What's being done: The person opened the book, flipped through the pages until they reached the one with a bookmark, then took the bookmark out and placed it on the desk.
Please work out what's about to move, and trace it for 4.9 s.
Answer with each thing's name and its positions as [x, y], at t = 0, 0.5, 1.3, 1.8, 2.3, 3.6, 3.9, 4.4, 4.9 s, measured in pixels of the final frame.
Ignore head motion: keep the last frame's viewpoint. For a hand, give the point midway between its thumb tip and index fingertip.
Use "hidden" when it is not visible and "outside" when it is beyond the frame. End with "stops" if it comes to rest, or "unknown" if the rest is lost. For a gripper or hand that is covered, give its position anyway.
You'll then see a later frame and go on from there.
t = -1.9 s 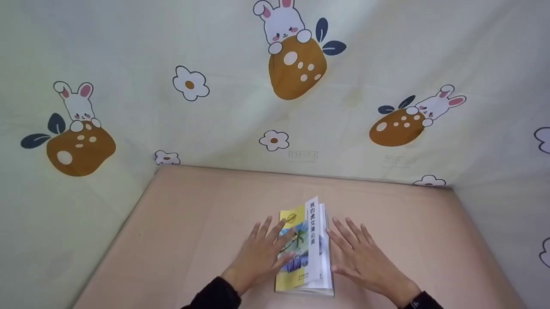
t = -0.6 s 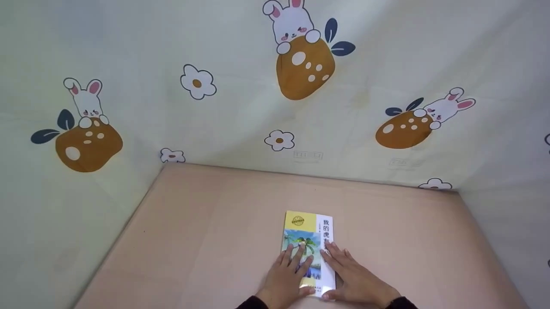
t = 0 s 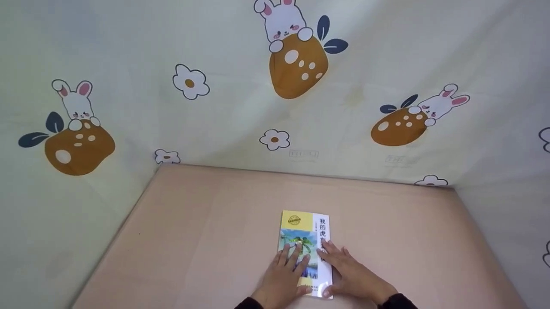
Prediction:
paperback book with a yellow and white cover: [305, 253] [305, 253] [305, 254] [306, 253] [306, 253] [288, 248] [285, 250] stops
left hand: [307, 275] [306, 277] [306, 284] [307, 278] [301, 268] [275, 258] [284, 271] [301, 270] [304, 275]
right hand: [316, 274] [317, 275] [316, 271] [316, 268] [324, 248] [302, 264] [301, 262] [306, 268] [316, 276]

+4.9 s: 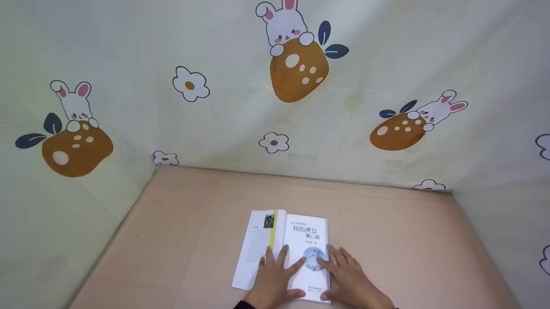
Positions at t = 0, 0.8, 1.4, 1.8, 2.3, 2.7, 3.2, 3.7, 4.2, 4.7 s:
left hand: [303, 279] [303, 283] [299, 275] [296, 270] [274, 262] [255, 277] [249, 273] [276, 273] [289, 268] [298, 277]
right hand: [314, 280] [313, 277] [313, 273] [319, 266] [316, 267] [316, 267] [316, 267] [317, 267] [321, 269] [320, 273]

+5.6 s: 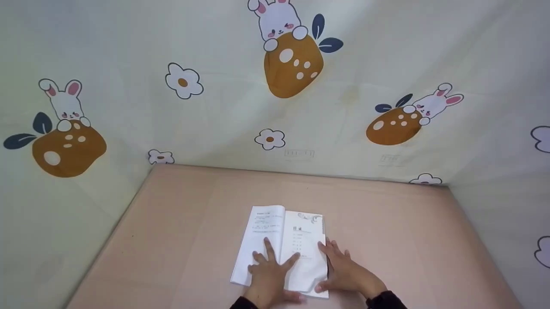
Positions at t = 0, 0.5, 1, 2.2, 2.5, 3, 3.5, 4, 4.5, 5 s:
left hand: [298, 279] [297, 276] [288, 266] [266, 261] [259, 261] [251, 256] [251, 260] [248, 264] [271, 257] [285, 261]

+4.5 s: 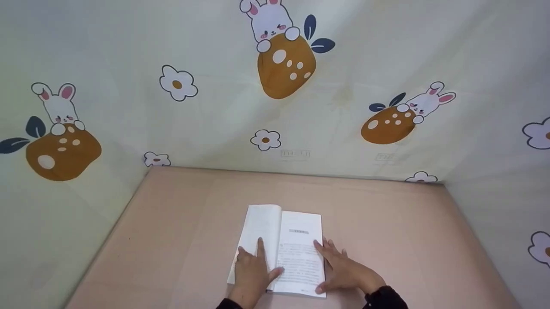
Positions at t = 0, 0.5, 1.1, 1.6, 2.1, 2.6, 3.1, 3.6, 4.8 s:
left hand: [268, 257] [282, 261] [291, 267] [292, 267] [292, 267] [292, 268] [291, 273] [287, 269] [253, 257]
right hand: [312, 267] [313, 267] [312, 267] [313, 267] [312, 267] [309, 266] [309, 259] [309, 254] [309, 263]

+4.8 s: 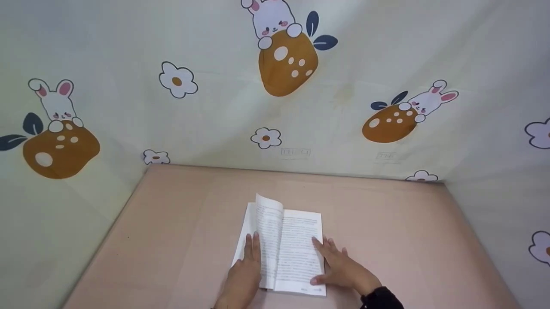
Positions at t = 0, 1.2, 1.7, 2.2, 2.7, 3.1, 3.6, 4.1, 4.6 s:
left hand: [253, 256] [266, 267] [273, 262] [288, 266] [291, 269] [291, 269] [291, 269] [291, 272] [289, 265]

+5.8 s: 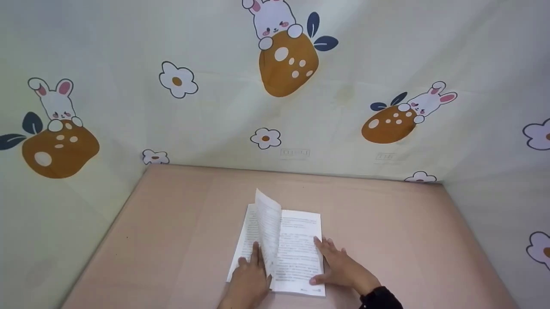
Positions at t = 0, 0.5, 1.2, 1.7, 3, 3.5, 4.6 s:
left hand: [263, 262] [254, 255] [259, 260] [269, 268] [287, 269] [288, 271] [284, 273]

